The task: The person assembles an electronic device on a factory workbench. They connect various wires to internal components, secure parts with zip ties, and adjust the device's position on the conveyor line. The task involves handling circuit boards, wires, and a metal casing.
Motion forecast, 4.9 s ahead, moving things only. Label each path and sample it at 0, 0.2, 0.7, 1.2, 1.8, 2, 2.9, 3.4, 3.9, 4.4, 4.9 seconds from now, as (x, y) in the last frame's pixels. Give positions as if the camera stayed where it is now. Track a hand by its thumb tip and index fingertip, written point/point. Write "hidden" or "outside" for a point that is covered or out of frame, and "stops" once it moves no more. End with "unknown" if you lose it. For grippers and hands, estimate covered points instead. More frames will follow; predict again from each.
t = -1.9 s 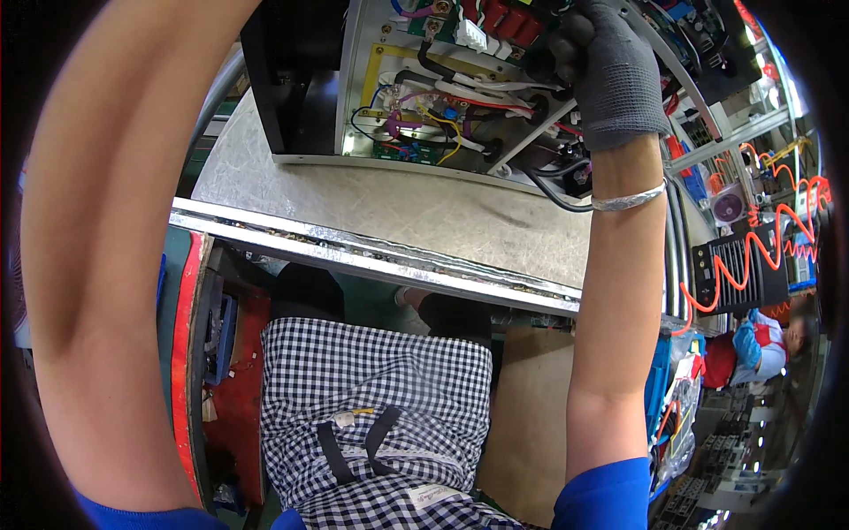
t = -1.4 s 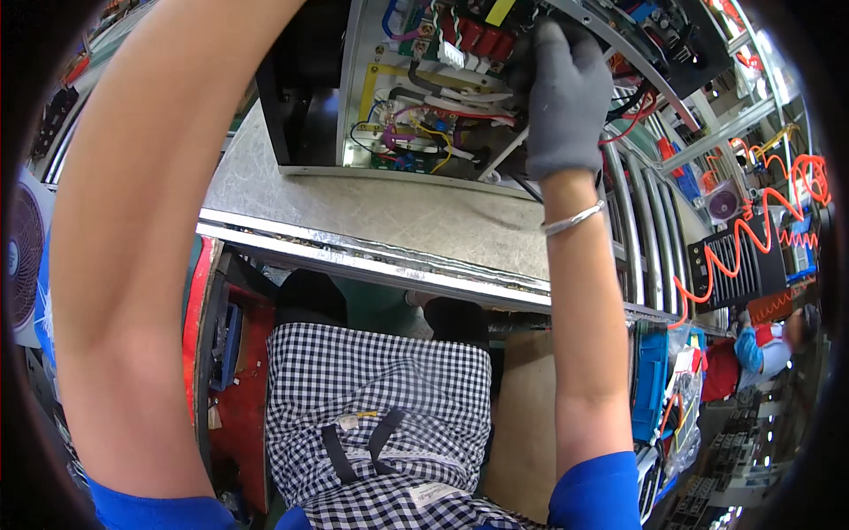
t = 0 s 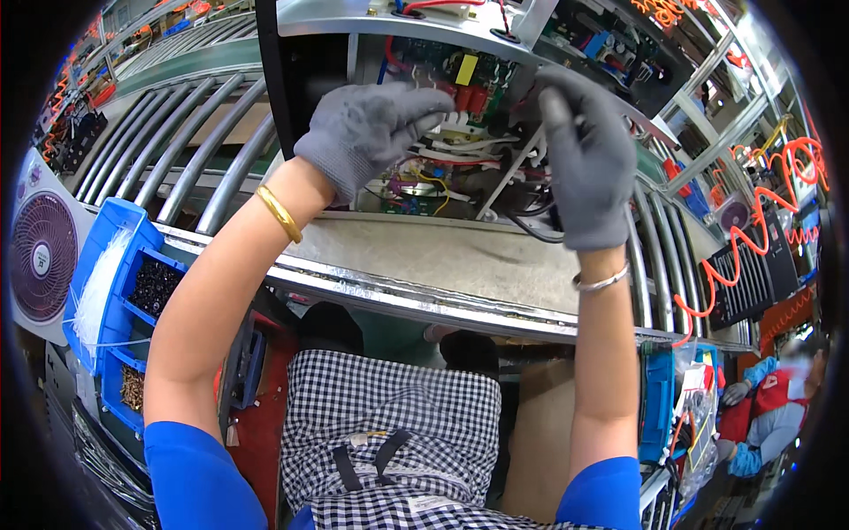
white wire connector: hidden (453, 122) (459, 88) hidden hidden hidden hidden hidden hidden hidden hidden
left hand: (417, 125)/(446, 102) (429, 130)/(455, 110) (457, 86)/(462, 78) (437, 52)/(439, 78) (400, 27)/(407, 53) (402, 23)/(409, 49) (411, 54)/(382, 52) (420, 40)/(396, 61) (421, 49)/(399, 58) (404, 158)/(393, 122) (397, 236)/(401, 218)
right hand: (545, 101)/(544, 84) (555, 60)/(559, 36) (545, 79)/(554, 43) (551, 82)/(557, 47) (550, 82)/(555, 53) (552, 79)/(557, 51) (544, 77)/(548, 43) (541, 82)/(546, 48) (542, 86)/(549, 50) (584, 222)/(585, 214) (556, 211)/(568, 199)

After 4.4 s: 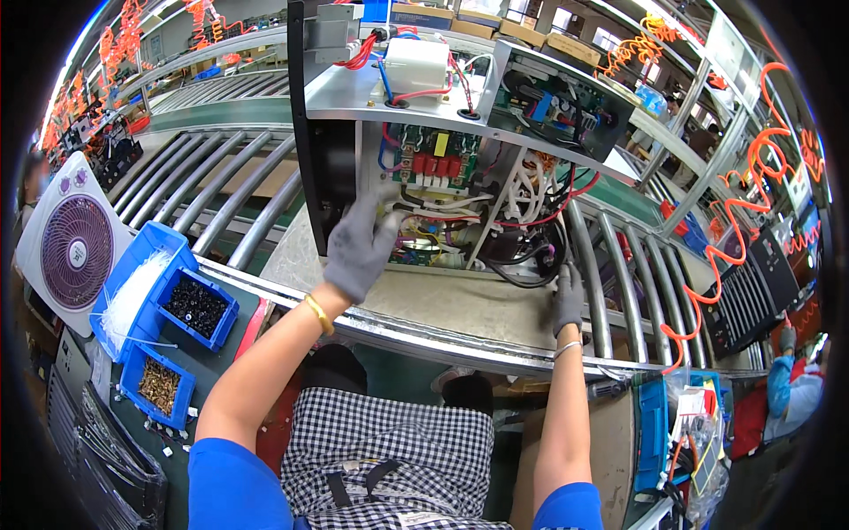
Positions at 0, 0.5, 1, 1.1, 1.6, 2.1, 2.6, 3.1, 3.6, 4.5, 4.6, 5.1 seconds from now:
bunch of white zip ties: hidden hidden hidden hidden (139, 284) (95, 244) (94, 229) (396, 289) (438, 332) (456, 328) (455, 329) (526, 208)
white zip tie: hidden hidden hidden hidden hidden hidden hidden hidden hidden (461, 355) (460, 356) (561, 269)
left hand: (392, 213)/(383, 185) (392, 281)/(396, 266) (344, 269)/(347, 251) (261, 233)/(264, 223) (145, 281)/(137, 280) (94, 232)/(101, 230) (82, 210)/(91, 199) (390, 256)/(413, 243) (440, 287)/(456, 287) (469, 280)/(484, 294) (464, 274)/(480, 287) (546, 208)/(532, 210)
right hand: (565, 264)/(568, 257) (540, 257)/(552, 245) (547, 253)/(564, 239) (543, 262)/(561, 249) (534, 310)/(549, 300) (529, 307)/(543, 305) (534, 324)/(557, 304) (484, 344)/(464, 338) (470, 346)/(454, 345) (467, 359)/(464, 348) (473, 356)/(470, 347) (578, 308)/(575, 300)

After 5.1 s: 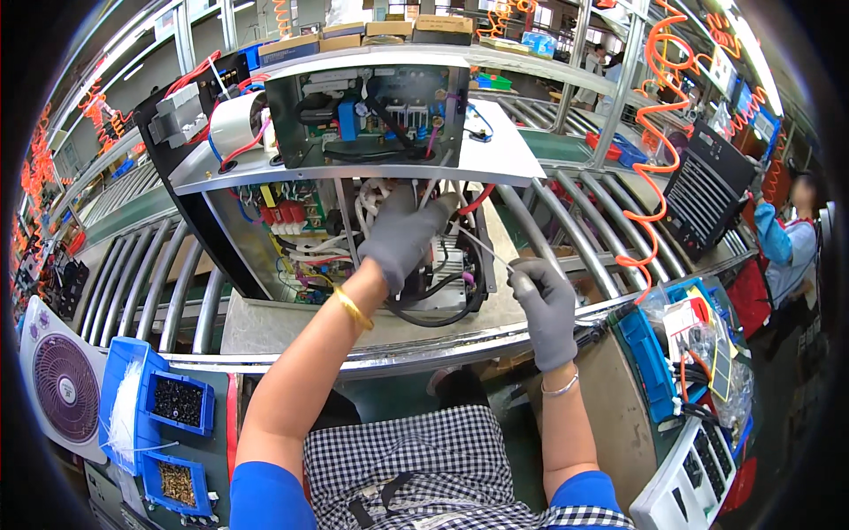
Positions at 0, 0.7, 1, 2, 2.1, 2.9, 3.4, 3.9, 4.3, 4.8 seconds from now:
bunch of white zip ties: (427, 205) (436, 213) (409, 223) (402, 250) (401, 249) (404, 281) (404, 285) (408, 282) (400, 243) (411, 241)
white zip tie: (486, 249) (491, 208) (452, 200) (448, 228) (447, 227) (443, 225) stops
left hand: (445, 199)/(436, 204) (444, 212)/(425, 209) (435, 209)/(434, 219) (433, 214)/(440, 224) (432, 215)/(440, 221) (423, 211)/(432, 222) (420, 211)/(423, 222) (425, 211)/(430, 225) (427, 220)/(428, 239) (423, 213)/(432, 227)
right hand: (515, 281)/(511, 274) (504, 215)/(504, 209) (462, 205)/(461, 198) (460, 238)/(462, 226) (457, 237)/(462, 227) (451, 231)/(460, 224) (443, 230)/(453, 222) (448, 227)/(459, 223) (446, 234)/(454, 226) (445, 230)/(448, 220)

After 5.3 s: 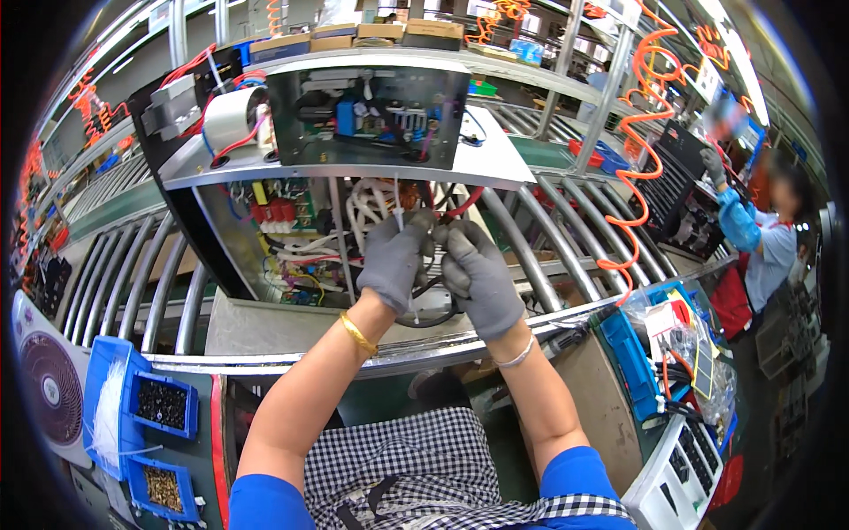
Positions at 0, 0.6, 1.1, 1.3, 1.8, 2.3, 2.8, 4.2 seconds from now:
bunch of white zip ties: (402, 238) (351, 290) (296, 277) (311, 257) (311, 251) (321, 248) (324, 246) (322, 298)
white zip tie: hidden (404, 316) (399, 314) (394, 263) (336, 236) (334, 232) (329, 225) (336, 242)
left hand: (424, 211)/(429, 233) (357, 252)/(381, 239) (315, 256)/(329, 244) (324, 247)/(325, 240) (325, 239)/(336, 254) (334, 236)/(344, 258) (338, 235)/(344, 247) (325, 244)/(329, 247)
right hand: (456, 232)/(439, 237) (428, 314)/(421, 334) (432, 304)/(430, 303) (434, 277)/(435, 271) (366, 254)/(381, 263) (356, 250)/(368, 251) (350, 234)/(360, 237) (338, 252)/(348, 246)

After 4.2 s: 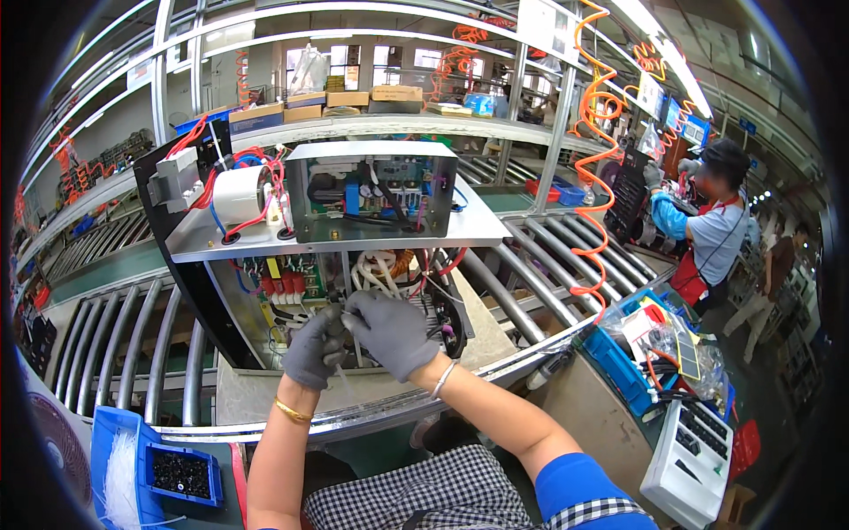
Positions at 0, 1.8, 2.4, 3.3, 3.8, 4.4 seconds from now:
bunch of white zip ties: (334, 360) (317, 352) (309, 303) (304, 303) (304, 309) (156, 301)
white zip tie: (342, 307) (337, 311) (340, 306) (327, 325) hidden hidden
left hand: (330, 310)/(334, 313) (326, 307)/(327, 320) (326, 293)/(331, 307) (328, 307)/(325, 307) (321, 309)/(323, 316) (153, 253)/(160, 248)
right hand: (348, 316)/(355, 310) (344, 324)/(347, 314) (351, 310)/(350, 309) (335, 324)/(331, 329) (374, 345)/(368, 339) (470, 310)/(465, 311)

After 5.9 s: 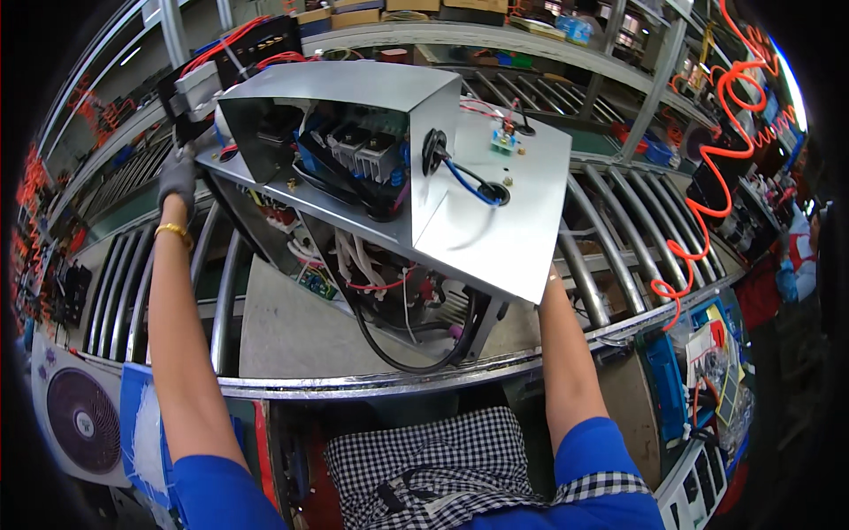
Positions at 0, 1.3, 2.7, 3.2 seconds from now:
bunch of white zip ties: hidden (431, 400) (473, 399) (427, 380)
left hand: (179, 148)/(181, 164) (432, 354)/(464, 345) (487, 405)/(487, 400) (450, 382)/(459, 379)
right hand: (497, 227)/(493, 228) (504, 353)/(480, 364) (489, 398)/(483, 386) (569, 347)/(559, 342)

